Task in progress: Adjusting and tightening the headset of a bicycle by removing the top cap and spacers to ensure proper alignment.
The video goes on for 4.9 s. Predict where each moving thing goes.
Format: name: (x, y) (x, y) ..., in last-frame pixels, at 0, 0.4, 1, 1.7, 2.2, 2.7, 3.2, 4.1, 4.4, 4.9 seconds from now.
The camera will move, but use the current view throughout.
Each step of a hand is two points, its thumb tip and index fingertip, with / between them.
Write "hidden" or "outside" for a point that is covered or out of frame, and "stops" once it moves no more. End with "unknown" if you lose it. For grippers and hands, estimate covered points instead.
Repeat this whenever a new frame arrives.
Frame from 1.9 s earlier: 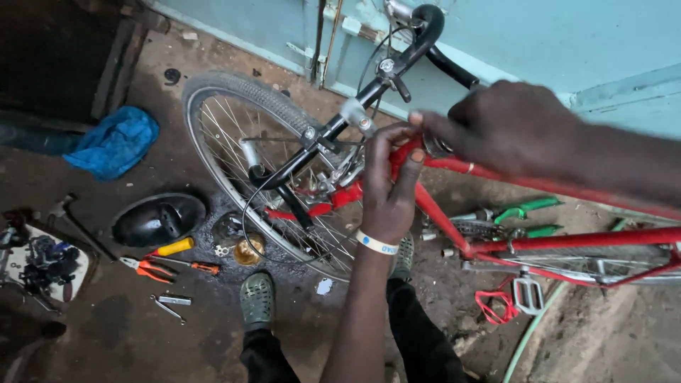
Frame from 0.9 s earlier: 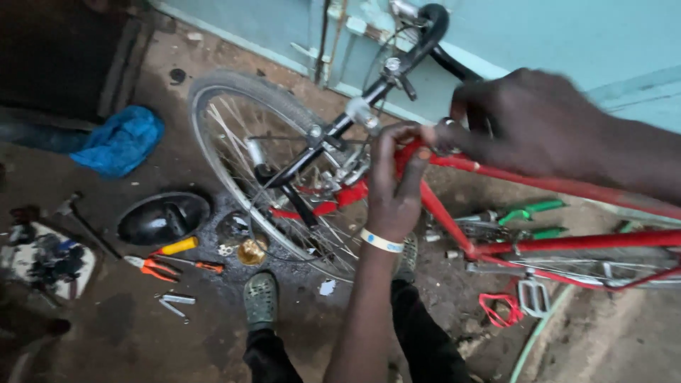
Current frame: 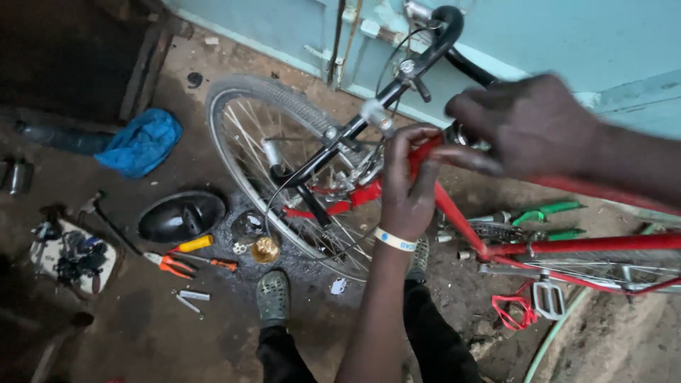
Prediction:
red bicycle: (445, 202) (443, 210) (444, 209) (445, 203) (446, 204) (446, 210) (448, 206) (459, 211) (460, 214) (465, 224)
left hand: (436, 151)/(434, 133) (436, 153)/(433, 136) (437, 149)/(436, 132) (437, 151)/(436, 132) (438, 151)/(436, 134) (437, 150)/(437, 133) (450, 163)/(435, 132) (462, 168)/(443, 134) (467, 162)/(439, 133) (461, 158)/(448, 137)
right hand: (444, 163)/(468, 125) (442, 123)/(463, 121) (464, 166)/(472, 128) (466, 160)/(473, 124) (455, 164)/(476, 122) (429, 106)/(492, 145) (434, 115)/(501, 153) (454, 165)/(473, 127) (422, 132)/(494, 170) (447, 144)/(480, 129)

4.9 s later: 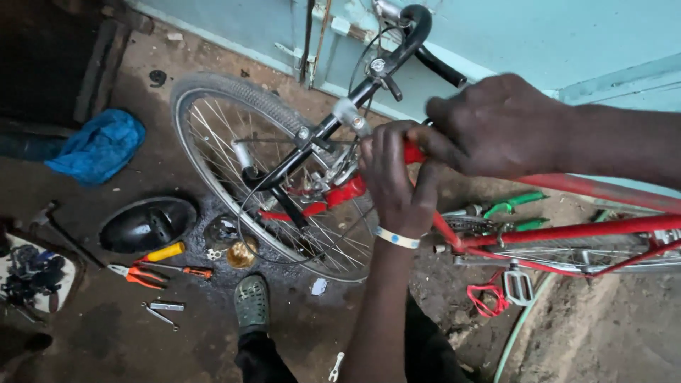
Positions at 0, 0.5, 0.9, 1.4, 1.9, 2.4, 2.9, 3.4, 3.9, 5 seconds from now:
red bicycle: (439, 221) (444, 225) (438, 202) (431, 195) (436, 206) (441, 208) (435, 192) (446, 209) (434, 196) (424, 196)
left hand: (433, 157)/(420, 135) (439, 146)/(426, 118) (419, 111)/(430, 119) (414, 132)/(420, 126) (441, 153)/(422, 124) (447, 146)/(430, 115) (416, 133)/(418, 117) (411, 129)/(425, 132) (432, 146)/(414, 118) (390, 143)/(409, 133)
right hand: (419, 143)/(451, 127) (447, 129)/(442, 122) (443, 156)/(452, 126) (434, 157)/(452, 131) (442, 161)/(444, 119) (432, 134)/(455, 135) (427, 151)/(456, 144) (453, 152)/(447, 120) (409, 108)/(485, 148) (410, 147)/(469, 131)

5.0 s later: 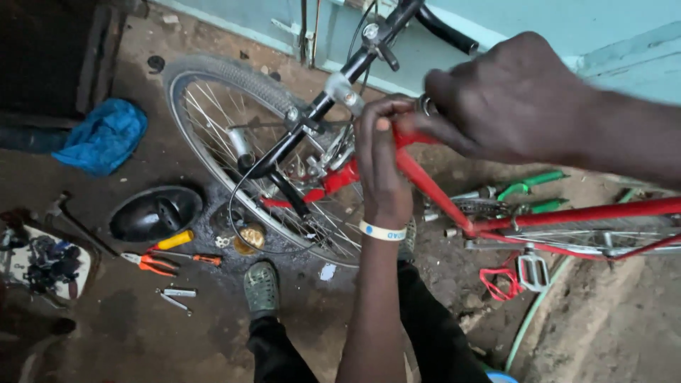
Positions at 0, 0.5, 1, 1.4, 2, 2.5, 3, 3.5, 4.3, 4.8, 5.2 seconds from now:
red bicycle: (422, 181) (418, 184) (419, 186) (423, 186) (437, 180) (433, 177) (439, 180) (437, 179) (429, 182) stops
silver threaded headset cap: (428, 106) (428, 118) (432, 116) (435, 115) (431, 114) (428, 113) (429, 115) (430, 114) (434, 111) (434, 117) (434, 121)
left hand: (381, 123)/(405, 110) (379, 123)/(403, 112) (385, 123)/(405, 111) (387, 123)/(407, 111) (385, 122)/(409, 109) (392, 121)/(409, 111) (401, 123)/(413, 111) (408, 122)/(396, 99) (401, 123)/(394, 103) (401, 128)/(384, 111) (334, 218)/(321, 211)
right hand: (406, 126)/(473, 106) (395, 86)/(477, 126) (471, 134)/(429, 100) (440, 144)/(439, 96) (397, 98)/(474, 138) (430, 144)/(463, 124) (408, 140)/(435, 104) (403, 151)/(441, 107) (399, 146)/(441, 99) (405, 109)/(456, 139) (415, 151)/(429, 94)

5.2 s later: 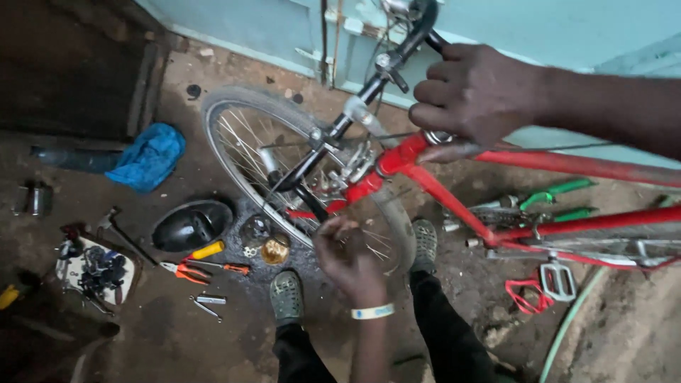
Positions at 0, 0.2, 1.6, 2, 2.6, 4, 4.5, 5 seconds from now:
silver threaded headset cap: (438, 136) (434, 134) (431, 130) (421, 125) (440, 136) hidden hidden hidden
small dark metal tin: (255, 230) (255, 230) (255, 230) (255, 230) (255, 230) (255, 230) (255, 230) (237, 228)
left hand: (351, 225)/(340, 219) (348, 205)/(340, 202) (289, 113)/(262, 128) (306, 105)/(295, 119) (320, 132)/(296, 143) (285, 188)/(276, 182) (258, 262)/(254, 263) (248, 234)/(246, 222)
right hand: (422, 163)/(433, 112) (411, 152)/(437, 111) (424, 158)/(436, 119) (421, 141)/(450, 156) (417, 152)/(459, 145) unknown

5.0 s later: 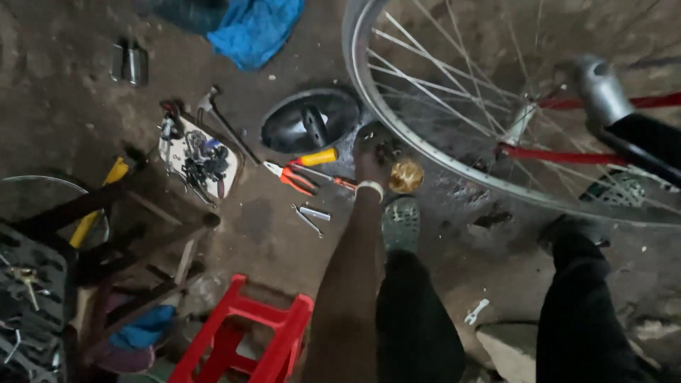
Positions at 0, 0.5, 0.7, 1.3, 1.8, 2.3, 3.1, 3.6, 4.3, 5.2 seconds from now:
small dark metal tin: (375, 141) (366, 143) (358, 149) (367, 149) stops
left hand: (380, 151)/(380, 133) (351, 155)/(350, 157) (346, 161)/(344, 163) (363, 184)/(356, 179) unknown
right hand: (478, 357)/(480, 301) (379, 157)/(385, 157) (369, 166)/(381, 167) (436, 218)/(430, 210) unknown

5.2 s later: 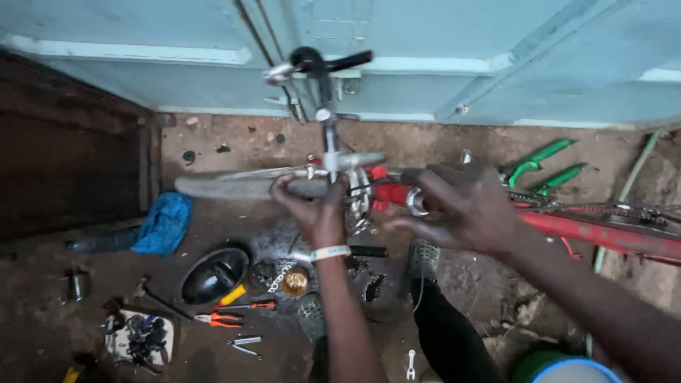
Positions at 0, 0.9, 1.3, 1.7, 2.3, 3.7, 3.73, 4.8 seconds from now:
red bicycle: (426, 202) (414, 205) (417, 211) (413, 209) (447, 211) (445, 203) (447, 203) (438, 231)
silver threaded headset cap: (418, 201) hidden hidden hidden hidden (471, 297) stops
left hand: (333, 172)/(282, 173) (340, 159)/(293, 142) (333, 162)/(290, 145) (370, 208)/(366, 217) (381, 160)/(376, 169) (371, 197)/(370, 199) (372, 204)/(370, 208) (377, 209)/(359, 193)
right hand: (397, 222)/(408, 189) (396, 177)/(410, 178) (403, 175)/(417, 187) (396, 168)/(422, 183) (406, 187)/(431, 178) (453, 156)/(469, 170) (453, 158)/(470, 172) (417, 215)/(440, 219)

